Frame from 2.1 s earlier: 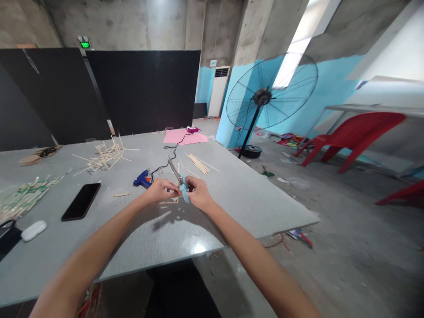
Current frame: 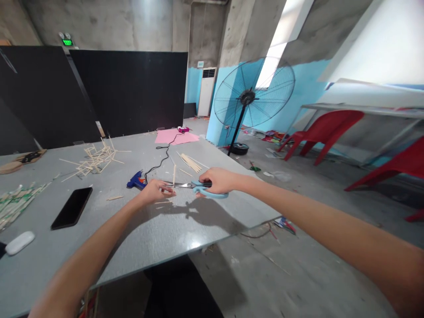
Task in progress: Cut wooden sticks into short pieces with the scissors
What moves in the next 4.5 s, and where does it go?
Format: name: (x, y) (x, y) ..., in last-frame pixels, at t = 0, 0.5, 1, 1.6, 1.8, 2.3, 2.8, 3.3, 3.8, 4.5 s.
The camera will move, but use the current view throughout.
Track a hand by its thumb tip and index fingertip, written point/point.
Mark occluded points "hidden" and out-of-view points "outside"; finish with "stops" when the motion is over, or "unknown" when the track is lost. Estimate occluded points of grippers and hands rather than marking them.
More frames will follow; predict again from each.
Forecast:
light blue scissors: (193, 185) (193, 185) (193, 184) (192, 184) (193, 184) (194, 187) (191, 187) (189, 194) (191, 189) (192, 189)
right hand: (196, 197)/(209, 190) (196, 196)/(209, 190) (196, 195)/(209, 188) (195, 194)/(208, 188) (195, 194)/(208, 189) (197, 196)/(211, 192) (191, 197)/(203, 194) (188, 206)/(198, 203) (193, 201)/(205, 197) (195, 200)/(206, 196)

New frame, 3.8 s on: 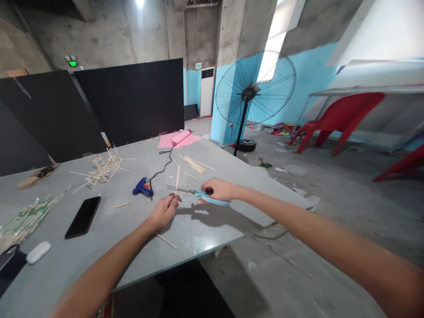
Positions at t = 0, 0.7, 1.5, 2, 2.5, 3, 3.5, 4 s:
light blue scissors: (195, 193) (195, 193) (196, 194) (202, 191) (205, 189) (196, 189) (185, 191) (185, 192)
long wooden stick: (177, 184) (179, 182) (177, 182) (183, 187) (186, 187) (175, 185) (163, 188) (165, 189)
shorter wooden stick: (166, 240) (166, 240) (166, 240) (166, 240) (163, 242) (158, 218) (144, 229) (145, 227)
left hand: (177, 199)/(181, 204) (176, 198)/(179, 204) (176, 198)/(180, 202) (163, 190)/(165, 190) (152, 237)/(152, 239) (156, 211)/(158, 213) (152, 218)/(153, 217) (152, 215)/(153, 215)
right hand: (198, 205)/(210, 200) (199, 204)/(211, 199) (199, 205)/(210, 200) (204, 201)/(216, 201) (209, 200)/(221, 198) (201, 197)/(212, 192) (190, 196)/(201, 192) (191, 197)/(202, 193)

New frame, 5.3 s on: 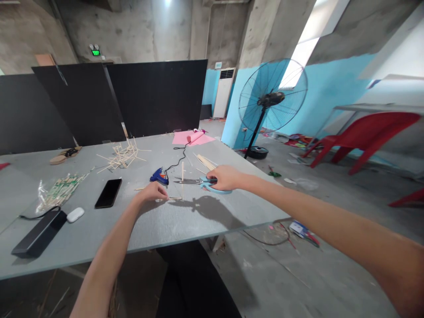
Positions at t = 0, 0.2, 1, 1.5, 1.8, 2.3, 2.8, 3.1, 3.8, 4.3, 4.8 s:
light blue scissors: (201, 182) (201, 182) (201, 183) (201, 183) (201, 183) (201, 183) (201, 183) (202, 183) (202, 183) (196, 181) (190, 184)
long wooden stick: (182, 178) (182, 177) (183, 179) (183, 179) (183, 179) (183, 179) (183, 179) (184, 179) (184, 179) (179, 175) (176, 171)
left hand: (167, 199)/(167, 201) (167, 199)/(167, 200) (167, 200)/(167, 201) (166, 200)/(167, 200) (166, 200)/(167, 200) (167, 200)/(167, 201) (167, 200)/(167, 200) (167, 200)/(167, 200) (167, 200)/(167, 200) (179, 194)/(181, 188) (174, 184)/(179, 191)
right hand: (205, 188)/(216, 186) (205, 188)/(216, 186) (207, 188)/(215, 186) (207, 188)/(215, 187) (207, 188)/(215, 187) (206, 189)/(216, 187) (205, 189)/(216, 188) (205, 190)/(217, 188) (205, 189)/(217, 188) (199, 188)/(211, 187) (190, 193)/(198, 194)

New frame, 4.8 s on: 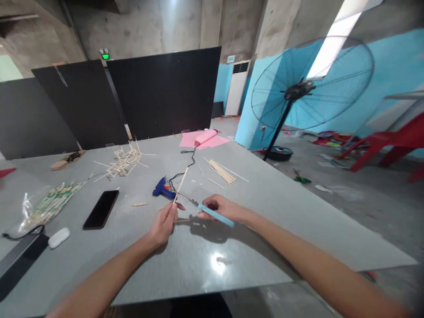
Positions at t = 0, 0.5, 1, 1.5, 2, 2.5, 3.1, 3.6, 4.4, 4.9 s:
light blue scissors: (199, 205) (203, 207) (202, 207) (202, 207) (202, 207) (200, 210) (198, 214) (198, 218) (198, 225) (199, 227)
long wooden stick: (180, 186) (186, 189) (186, 189) (186, 188) (185, 189) (187, 189) (193, 197) (196, 208) (201, 222) (201, 225)
left hand: (176, 205)/(184, 212) (180, 206)/(186, 216) (180, 206)/(186, 216) (180, 207)/(185, 216) (179, 207)/(185, 218) (179, 205)/(183, 215) (183, 213)/(176, 229) (185, 221)/(187, 232) (180, 234)/(191, 231) (181, 236)/(188, 235)

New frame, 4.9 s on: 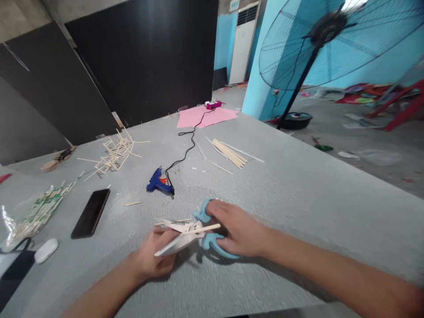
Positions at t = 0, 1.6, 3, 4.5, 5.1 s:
light blue scissors: (199, 231) (199, 239) (204, 243) (212, 254) (211, 252)
long wooden stick: (202, 230) (209, 244) (220, 252) (221, 290) (218, 288)
left hand: (176, 247)/(186, 244) (181, 260)/(183, 256) (181, 251)/(178, 256) (179, 258)/(182, 262) (178, 257)/(186, 259)
right hand: (213, 233)/(214, 227) (217, 235)/(218, 235) (212, 238)/(214, 241) (216, 241)/(215, 242) (215, 232)/(210, 233)

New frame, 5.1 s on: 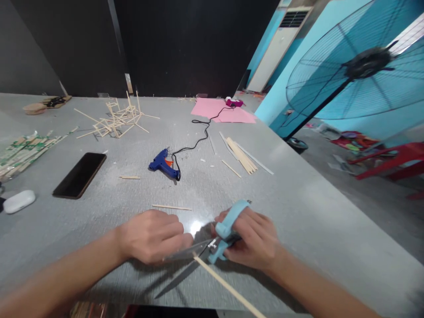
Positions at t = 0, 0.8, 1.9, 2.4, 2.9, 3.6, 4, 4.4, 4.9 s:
long wooden stick: (225, 284) (217, 289) (227, 285) (225, 282) (230, 284) (228, 283) (223, 280) (219, 280) (227, 279)
left hand: (183, 244)/(187, 245) (187, 251)/(188, 250) (182, 246)/(191, 241) stops
right hand: (220, 226)/(218, 226) (216, 231)/(217, 232) (223, 232)/(219, 231) (225, 231)/(221, 228) (227, 228)/(226, 232) (223, 224)/(216, 217) (221, 227)/(217, 221) stops

